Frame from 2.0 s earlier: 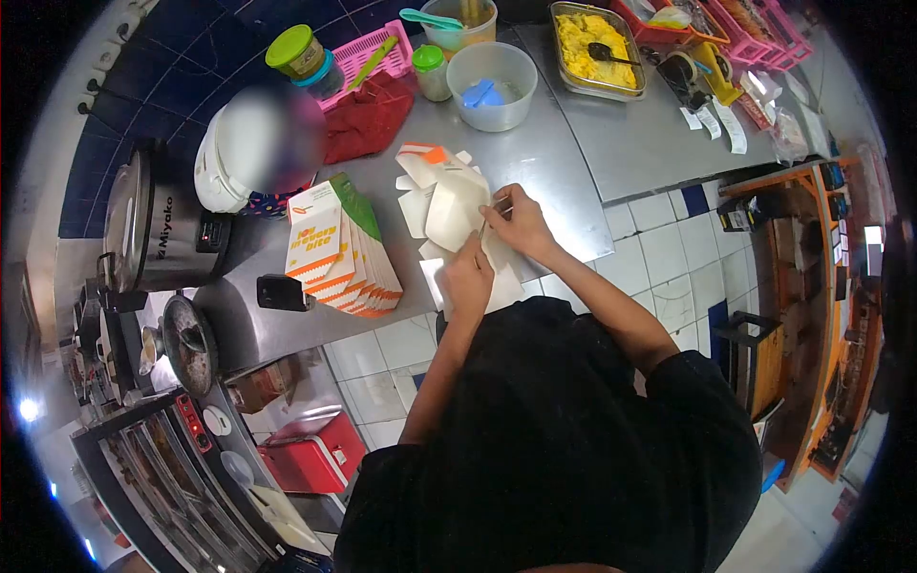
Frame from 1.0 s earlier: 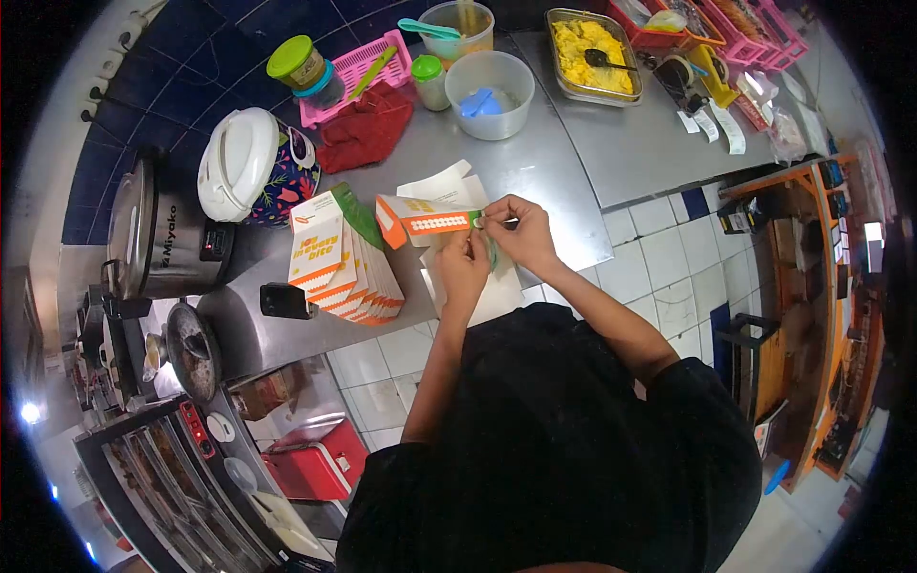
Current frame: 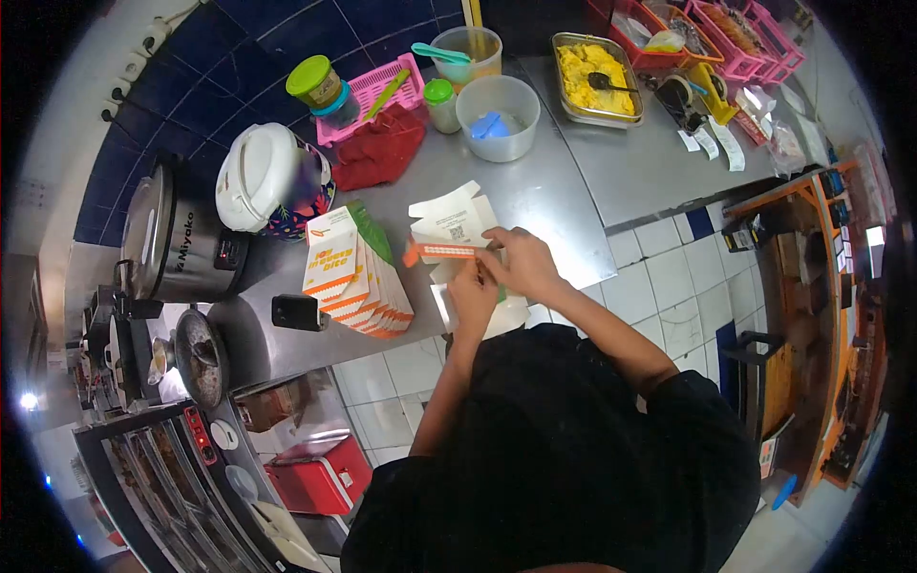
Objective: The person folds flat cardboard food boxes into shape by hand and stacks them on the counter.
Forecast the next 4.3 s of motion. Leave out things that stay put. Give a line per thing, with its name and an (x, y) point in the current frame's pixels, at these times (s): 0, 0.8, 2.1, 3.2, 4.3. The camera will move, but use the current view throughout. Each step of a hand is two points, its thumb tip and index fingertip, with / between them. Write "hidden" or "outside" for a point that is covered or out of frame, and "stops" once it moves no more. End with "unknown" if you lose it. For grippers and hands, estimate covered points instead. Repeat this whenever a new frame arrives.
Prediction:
white, orange and green cardboard food box: (453, 264) (448, 261) (418, 250) (475, 304) (370, 240)
left hand: (488, 264)/(484, 261) (423, 246)/(429, 238) (449, 252)/(443, 235) (440, 281)/(459, 282) (323, 275)/(318, 259)
right hand: (482, 255)/(490, 238) (471, 247)/(465, 233) (453, 252)/(449, 246) (463, 258)/(446, 268) (392, 229)/(408, 179)

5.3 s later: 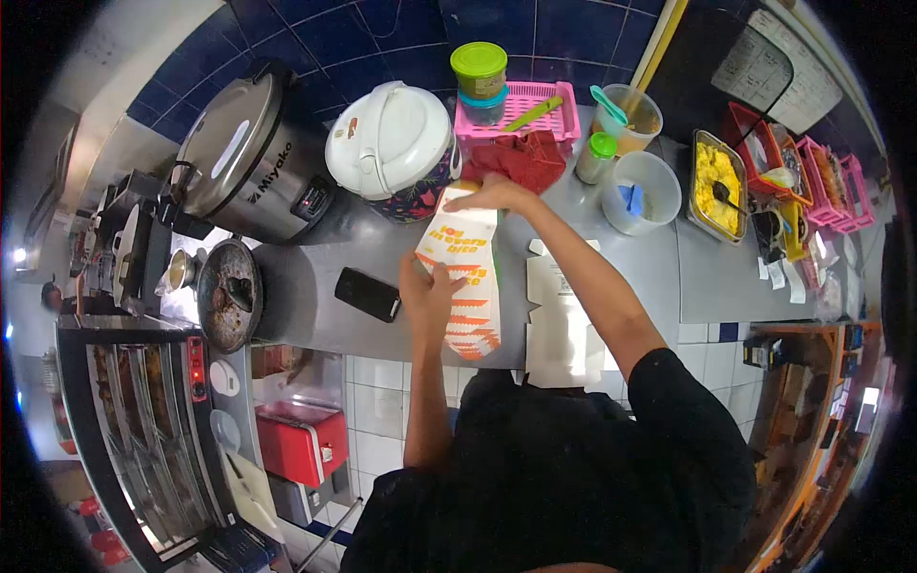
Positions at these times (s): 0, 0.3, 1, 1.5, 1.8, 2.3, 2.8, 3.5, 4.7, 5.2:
white, orange and green cardboard food box: (463, 236) (457, 271) (473, 282) (479, 267) stops
white, orange and green cardboard food box: (563, 315) (563, 315) (563, 315) (562, 312) (569, 316) (576, 324) (579, 323) (585, 319) (629, 311) (637, 315)
left hand: (441, 265)/(426, 248) (440, 312)/(424, 291) (501, 321)/(463, 295) (497, 307)/(473, 282) (557, 287)/(551, 276) (561, 286)/(563, 281) (567, 291)/(569, 287) (589, 333)/(589, 308) (593, 337)/(593, 331) (601, 339)/(601, 332)
right hand: (450, 210)/(479, 202) (443, 256)/(452, 211) (522, 245)/(538, 228) (552, 245)/(546, 237) (586, 254)/(579, 247) (587, 286)/(585, 280) (585, 292)/(586, 284) (596, 279)/(588, 281) (617, 331)/(619, 314) (614, 339)/(616, 324)

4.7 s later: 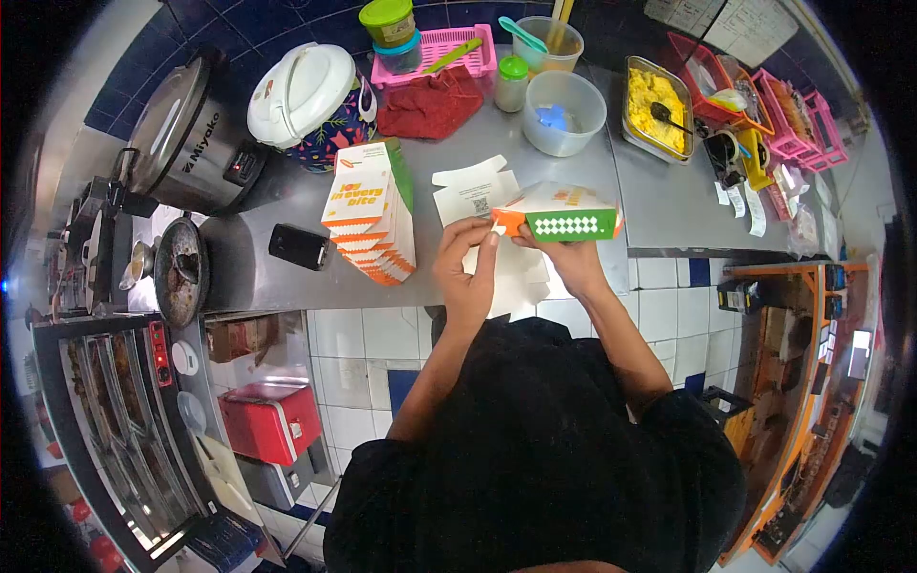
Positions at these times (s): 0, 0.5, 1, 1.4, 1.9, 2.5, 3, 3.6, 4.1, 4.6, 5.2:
white, orange and green cardboard food box: (552, 222) (562, 226) (544, 233) (527, 262) (574, 276) (583, 244) (577, 222) (572, 232) (569, 228) (497, 223) (502, 210)
left hand: (493, 238)/(492, 231) (502, 238)/(501, 230) (499, 236)/(479, 222) (481, 240)/(466, 227) (508, 247)/(510, 237) (509, 242)/(507, 232) (510, 245)/(508, 241) (509, 246)/(508, 246) (514, 250)/(507, 242) (481, 247)/(469, 221) (508, 265)/(507, 260)
right hand: (524, 232)/(526, 214) (521, 240)/(524, 225) (497, 283)/(497, 236) (528, 251)/(511, 223) (596, 245)/(554, 238) (588, 236)/(551, 218) (517, 250)/(520, 238) (522, 246)/(518, 239) (514, 251)/(512, 240) (522, 242)/(519, 243) (519, 245)/(507, 258)

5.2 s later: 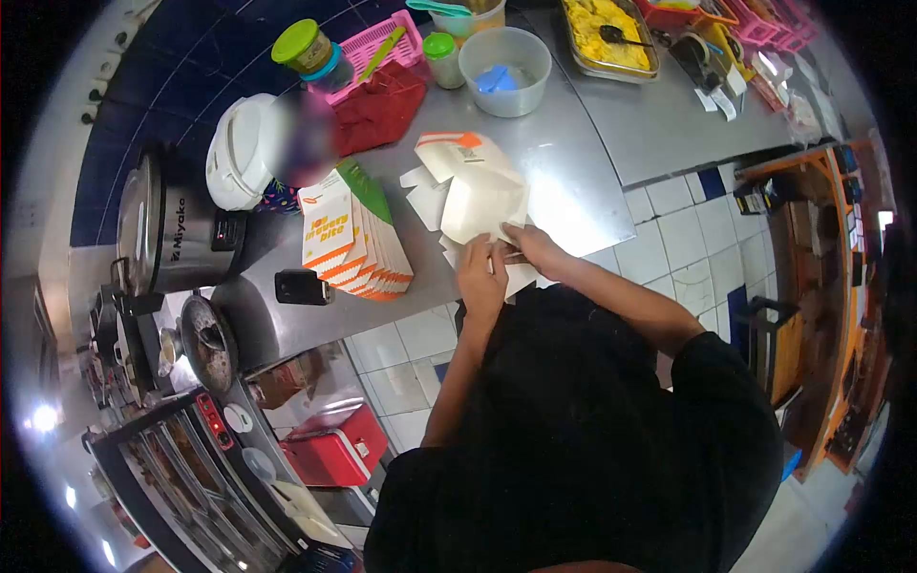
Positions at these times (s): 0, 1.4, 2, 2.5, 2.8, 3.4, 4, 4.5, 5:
white, orange and green cardboard food box: (474, 193) (452, 214) (454, 212) (448, 225) (436, 237) (428, 219) (435, 226) (454, 211) (473, 235)
left hand: (497, 249)/(493, 244) (493, 235)/(499, 226) (498, 232)/(502, 222) (506, 238)/(507, 236) (475, 214)/(474, 212) (478, 211)/(482, 204) (483, 222)/(480, 212) (510, 234)/(497, 231) (422, 219)/(436, 208)
right hand: (503, 224)/(497, 239) (509, 229)/(513, 227) (510, 228)/(513, 227) (503, 215)/(502, 193) (500, 226)/(481, 208) (493, 200)/(495, 203) (495, 204)/(499, 210) (481, 223)/(493, 206) (504, 211)/(498, 201)

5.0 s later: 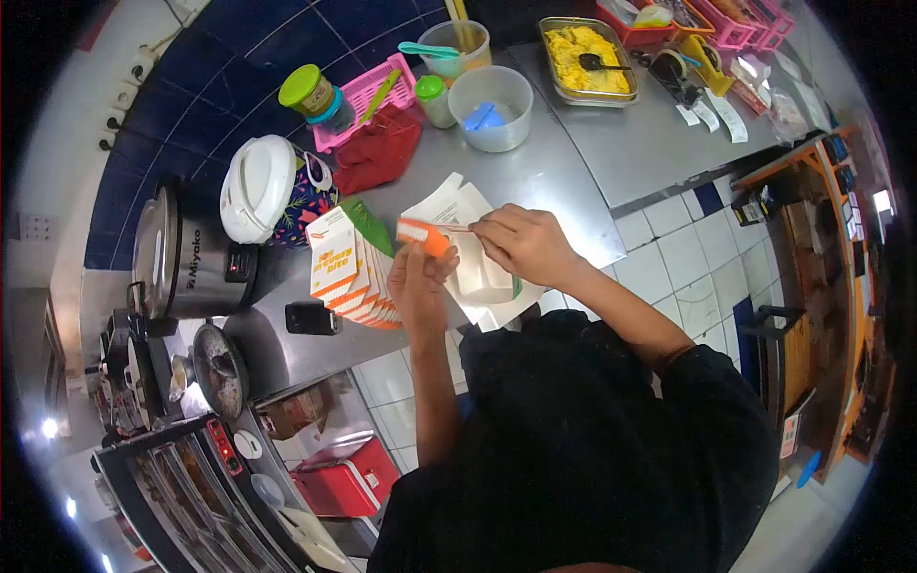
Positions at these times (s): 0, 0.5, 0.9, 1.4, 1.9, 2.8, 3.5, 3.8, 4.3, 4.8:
white, orange and green cardboard food box: (461, 261) (403, 246) (406, 255) (405, 261) (441, 243) (585, 127) (678, 155) (659, 107) (604, 157) (440, 287)
dark translucent plastic lid: (552, 7) (552, 7) (552, 7) (552, 7) (552, 7) outside (590, 62) (579, 71) stops
left hand: (416, 248)/(428, 239) (427, 245)/(422, 232) (432, 244)/(426, 234) (440, 250)/(433, 239) (472, 245)/(463, 222) (553, 159)/(554, 159) (640, 171)/(645, 170) (615, 133)/(617, 127) (550, 172)/(526, 164) (427, 275)/(431, 262)
right hand: (489, 238)/(481, 228) (464, 236)/(459, 227) (461, 242)/(460, 234) (459, 246)/(461, 242) (484, 241)/(482, 241) outside (644, 127)/(642, 121) (654, 107)/(638, 96) (575, 131)/(554, 141) (445, 241)/(444, 253)

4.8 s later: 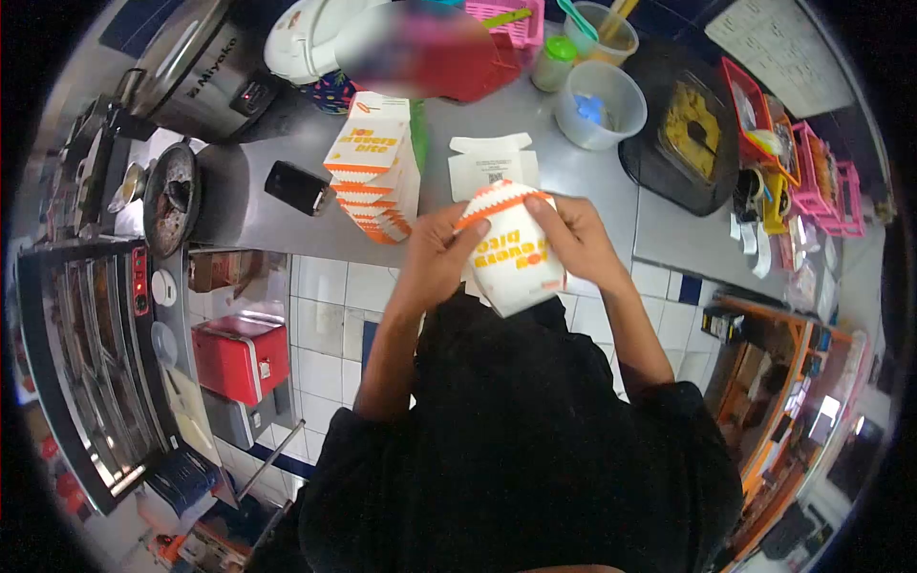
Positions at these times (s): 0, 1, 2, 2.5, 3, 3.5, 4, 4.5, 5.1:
white, orange and green cardboard food box: (510, 249) (494, 145) (385, 177) (392, 167) (392, 161) (371, 139) stops
white, orange and green cardboard food box: (493, 179) (493, 179) (493, 179) (499, 209) (497, 214) (518, 224) (516, 223) (516, 222) (504, 220)
left hand: (492, 226)/(499, 214) (405, 207)/(398, 178) (367, 207)/(342, 196) (415, 210)/(386, 177) (404, 200)/(383, 169) (483, 181)/(483, 176) (492, 172)/(497, 165) (509, 172)/(511, 171) (514, 205)/(519, 169)
right hand: (531, 206)/(513, 212) (483, 146)/(535, 93) (370, 169)/(368, 123) (445, 147)/(470, 139) (469, 146)/(468, 141) (533, 159)/(527, 152) (523, 177)/(524, 171) (522, 180)/(525, 171) (537, 170)/(531, 163)

